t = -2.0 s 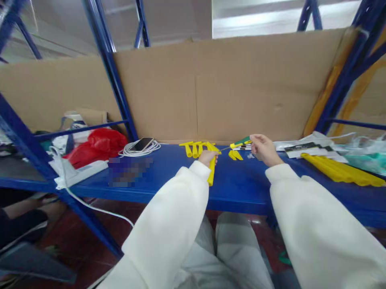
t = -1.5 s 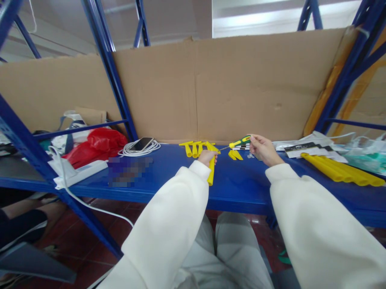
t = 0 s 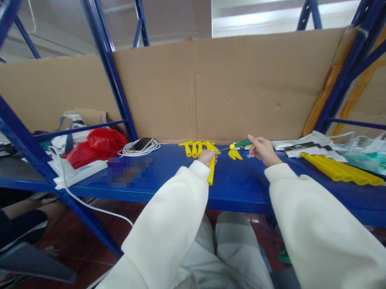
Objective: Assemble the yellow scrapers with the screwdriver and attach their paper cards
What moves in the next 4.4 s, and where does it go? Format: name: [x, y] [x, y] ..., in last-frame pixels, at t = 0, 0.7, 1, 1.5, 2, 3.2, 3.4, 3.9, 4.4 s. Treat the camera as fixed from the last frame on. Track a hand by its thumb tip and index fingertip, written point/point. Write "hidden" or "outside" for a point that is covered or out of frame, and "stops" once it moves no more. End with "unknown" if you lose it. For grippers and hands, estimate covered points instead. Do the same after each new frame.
green and yellow screwdriver: [239, 144] [240, 145] [239, 150] [229, 157] [227, 163] stops
yellow T-shaped scraper: [212, 164] [212, 164] [212, 164] [213, 164] [214, 164] [221, 153] [223, 154] [225, 155] [226, 155]
left hand: [219, 154]/[219, 153] [220, 153]/[217, 153] [219, 152]/[217, 153] [219, 154]/[219, 153] [221, 156]/[217, 146] [219, 158]/[226, 150] [222, 159]/[230, 151] [223, 161]/[232, 154] [223, 161]/[233, 155]
right hand: [246, 133]/[253, 143] [246, 133]/[254, 140] [244, 137]/[251, 143] [234, 152]/[238, 154] [233, 162]/[238, 162] [254, 158]/[246, 157] [253, 158]/[246, 157] [247, 162]/[248, 163] [232, 153]/[236, 156]

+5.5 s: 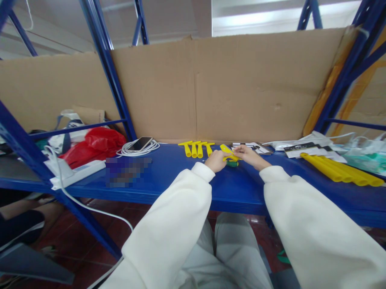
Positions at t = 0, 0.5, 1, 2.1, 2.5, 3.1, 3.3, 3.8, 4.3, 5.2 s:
yellow T-shaped scraper: [226, 156] [223, 153] [216, 149] [217, 160] [217, 160] [220, 164] [222, 164] [222, 165] [222, 165] [219, 162]
left hand: [223, 160]/[232, 154] [223, 156]/[231, 149] [217, 149]/[221, 140] [225, 150]/[222, 139] [225, 149]/[219, 139] [230, 153]/[226, 143] [232, 155]/[230, 145] [233, 156]/[231, 145] [234, 156]/[233, 145] [228, 152]/[226, 141]
right hand: [233, 154]/[234, 151] [255, 153]/[253, 151] [254, 157]/[251, 157] [250, 158]/[246, 159] [248, 158]/[245, 160] [238, 151]/[237, 152] [232, 147]/[236, 147] [231, 147]/[235, 147] [231, 147]/[236, 147] [228, 159]/[233, 159]

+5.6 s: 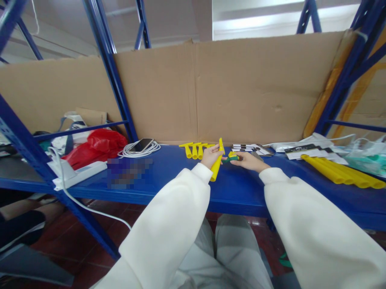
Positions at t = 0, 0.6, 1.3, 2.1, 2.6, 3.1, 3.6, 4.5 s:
green and yellow screwdriver: [231, 159] [243, 143] [243, 142] [243, 141] [243, 142] [242, 142] stops
right hand: [228, 162]/[230, 160] [248, 134]/[251, 141] [251, 133]/[253, 140] [251, 133]/[254, 140] [252, 132]/[255, 140] [247, 136]/[251, 139] [248, 135]/[251, 141] [251, 132]/[252, 141]

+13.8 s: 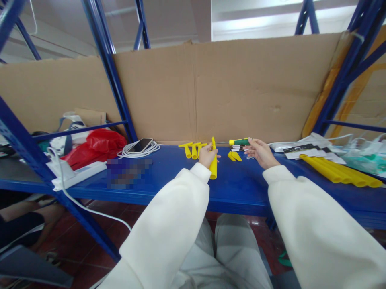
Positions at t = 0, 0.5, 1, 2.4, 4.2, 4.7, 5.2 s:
green and yellow screwdriver: [238, 142] [240, 152] [231, 161] [231, 161] [231, 161] hidden hidden
yellow T-shaped scraper: [214, 161] [214, 161] [215, 162] [215, 163] [212, 159] [206, 155] [204, 150]
black and white paper card: hidden hidden hidden [258, 150] [241, 142] [231, 155] [225, 154]
left hand: [218, 150]/[215, 141] [217, 150]/[214, 140] [220, 155]/[215, 144] [216, 156]/[213, 147] [214, 151]/[214, 151] [199, 146]/[198, 143] [206, 145]/[206, 142]
right hand: [245, 136]/[248, 142] [244, 139]/[251, 144] [233, 156]/[238, 158] unknown

